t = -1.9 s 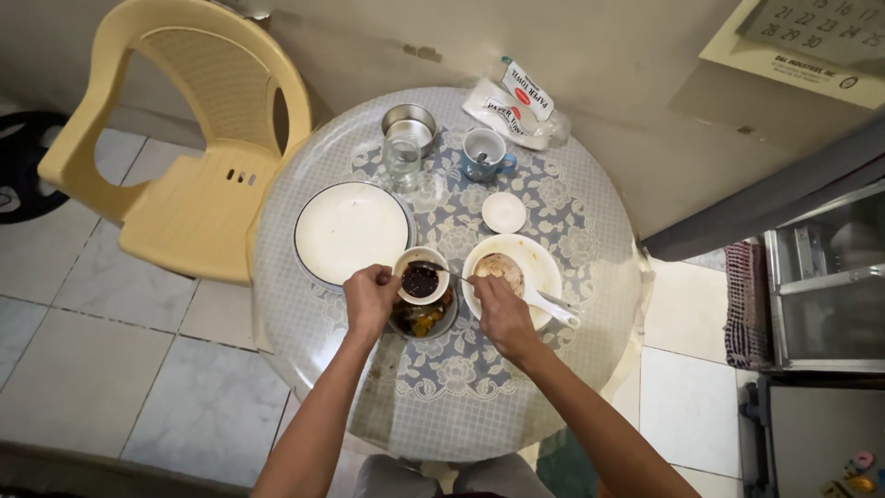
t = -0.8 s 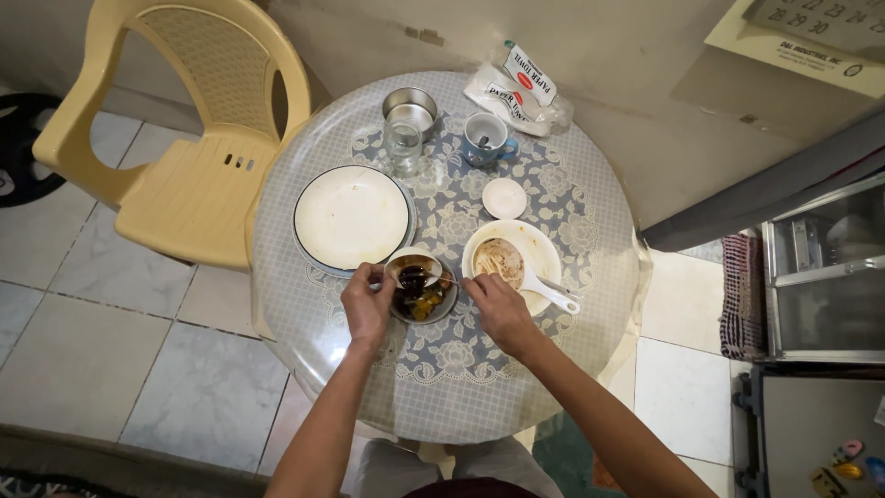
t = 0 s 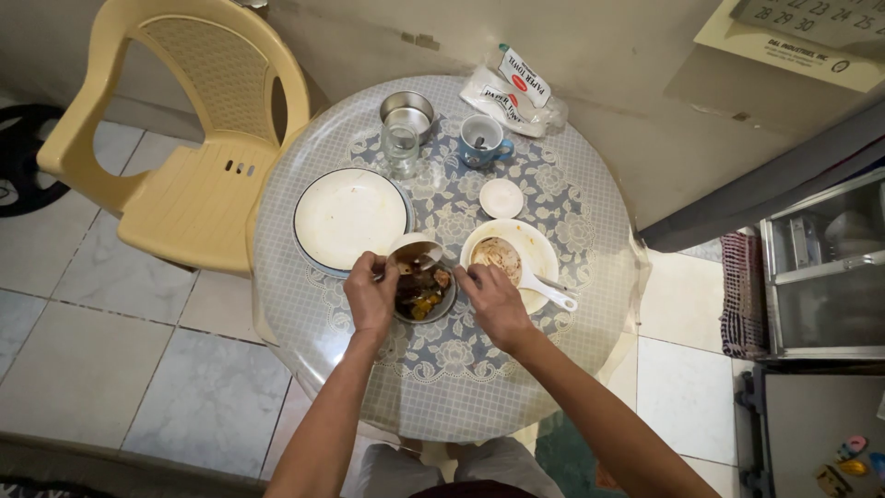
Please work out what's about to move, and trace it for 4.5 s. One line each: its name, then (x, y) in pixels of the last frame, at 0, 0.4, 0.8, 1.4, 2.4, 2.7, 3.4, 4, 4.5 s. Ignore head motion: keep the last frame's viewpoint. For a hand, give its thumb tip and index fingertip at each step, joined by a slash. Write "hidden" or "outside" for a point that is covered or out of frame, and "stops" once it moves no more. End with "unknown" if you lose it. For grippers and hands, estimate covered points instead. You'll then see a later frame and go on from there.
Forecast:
small white sauce bowl: (413, 253) (411, 254) (416, 247) (413, 254) (400, 248) (405, 247) (490, 264) (492, 267) (489, 273)
metal spoon: (455, 270) (461, 266) (461, 264) (460, 265) (466, 283) (472, 270) (535, 268) (543, 275) (542, 257)
left hand: (393, 262)/(386, 268) (388, 263)/(381, 266) (395, 261)/(388, 263) (390, 262)/(383, 262) (381, 257)/(373, 252) (385, 258)/(375, 253) (467, 256)/(467, 244) (471, 262)/(473, 255) (466, 223)/(462, 211)
right hand: (484, 298)/(458, 267) (494, 300)/(469, 267) (488, 309)/(467, 268) (489, 304)/(465, 265) (487, 295)/(474, 290) (492, 281)/(485, 272) (548, 276)/(544, 271) (553, 281)/(550, 282) (556, 273)/(552, 265)

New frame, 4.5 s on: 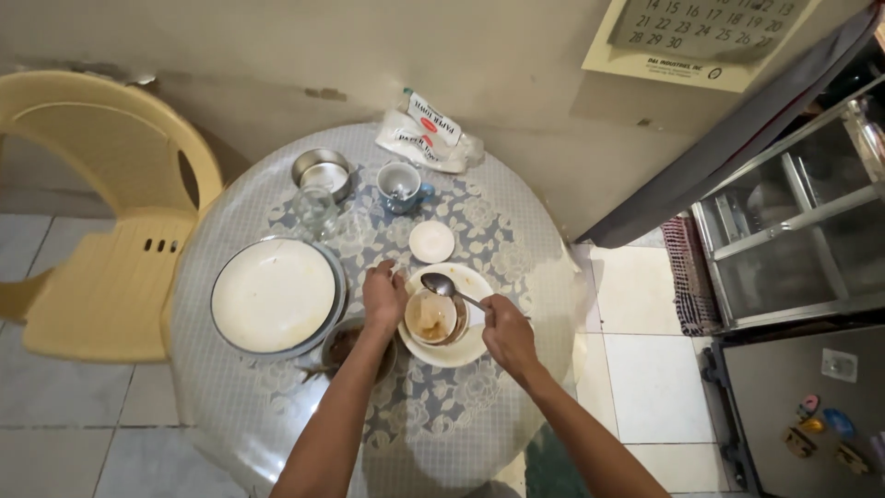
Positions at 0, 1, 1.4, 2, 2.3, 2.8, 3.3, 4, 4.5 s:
metal spoon: (472, 300) (466, 298) (468, 302) (506, 312) stops
small white saucer: (431, 241) (431, 241) (408, 235) (429, 303) (432, 312) (434, 320) stops
left hand: (397, 273)/(392, 261) (409, 259)/(407, 259) (393, 248)/(390, 246) (407, 307)/(405, 305) (410, 314)/(409, 311) (413, 321)/(411, 319) (403, 314)/(396, 301) (379, 286)/(370, 254) (380, 240)/(365, 204)
right hand: (491, 311)/(487, 303) (481, 310)/(478, 303) (484, 313)/(478, 308) (463, 289)/(463, 280) (459, 304)/(455, 296) (457, 312)/(453, 304) (444, 300)/(440, 294) (420, 267)/(419, 250) (424, 223)/(436, 192)

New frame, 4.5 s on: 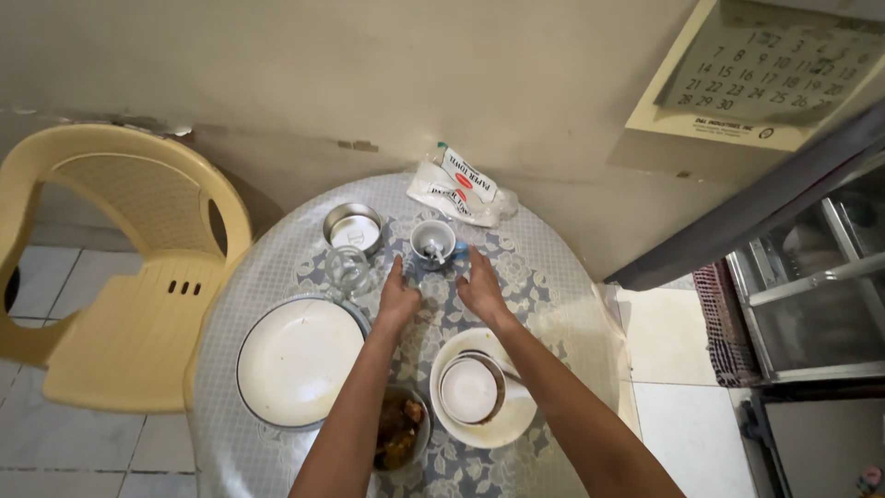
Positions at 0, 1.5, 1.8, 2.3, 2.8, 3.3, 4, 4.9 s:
metal spoon: (513, 376) (513, 376) (513, 376) (521, 378) (504, 391) (417, 406) (341, 370) (343, 371)
small white saucer: (467, 390) (467, 390) (467, 390) (467, 387) (442, 400) (345, 412) (278, 364) (273, 359)
large white bowl with rice paddle: (484, 387) (484, 387) (484, 387) (485, 383) (463, 401) (368, 414) (296, 368) (293, 361)
blue mug with teaspoon: (433, 243) (430, 298) stops
left hand: (415, 298)/(398, 257) (412, 349)/(405, 310) (434, 373)/(440, 360) (433, 381)/(440, 360) (401, 385)/(408, 369) (311, 380)/(316, 377) (245, 346)/(248, 347) (268, 338)/(250, 325)
right hand: (460, 277)/(472, 245) (462, 317)/(460, 313) (497, 326)/(500, 332) (514, 342)/(510, 337) (498, 351)/(495, 350) (417, 363)/(420, 368) (354, 336)/(357, 335) (366, 336)/(367, 331)

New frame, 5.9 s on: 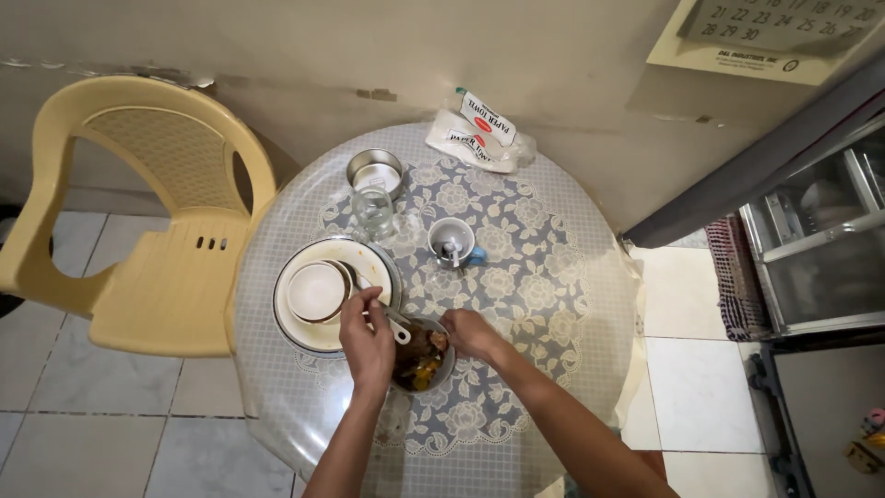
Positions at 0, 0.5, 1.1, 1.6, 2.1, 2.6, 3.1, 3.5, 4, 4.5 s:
metal spoon: (391, 313) (391, 313) (391, 313) (391, 313) (365, 302) (397, 312) (412, 310) stops
small white saucer: (315, 292) (315, 292) (315, 292) (315, 292) (304, 286) (333, 295) (362, 297) stops
large white bowl with rice paddle: (332, 295) (332, 295) (332, 295) (332, 295) (325, 293) (356, 301) (373, 301) stops
blue mug with teaspoon: (451, 241) (451, 241) (451, 241) (451, 241) (451, 241) (451, 241) (451, 241) (454, 238) (452, 252) (458, 281)
stack of dark-rimmed white plates: (336, 296) (336, 296) (336, 296) (336, 296) (329, 298) (358, 304) (373, 304) stops
gray bowl of food scraps: (420, 356) (430, 351) (470, 340) stops
left hand: (373, 300)/(377, 291) (366, 294)/(369, 285) (274, 284)/(273, 276) (258, 294)/(272, 300) (266, 287)/(273, 292) (296, 293)/(295, 299) (304, 292)/(298, 300) (348, 253)/(331, 241) (362, 254)/(353, 244) (373, 247)/(355, 233)
right hand: (447, 333)/(441, 328) (456, 341)/(451, 330) (493, 317)/(487, 308) (401, 289)/(395, 278) (395, 301)/(394, 292) (422, 299)/(423, 292) (445, 287)/(441, 286) (483, 264)/(484, 245) (472, 271)/(480, 272) (485, 300)/(488, 293)

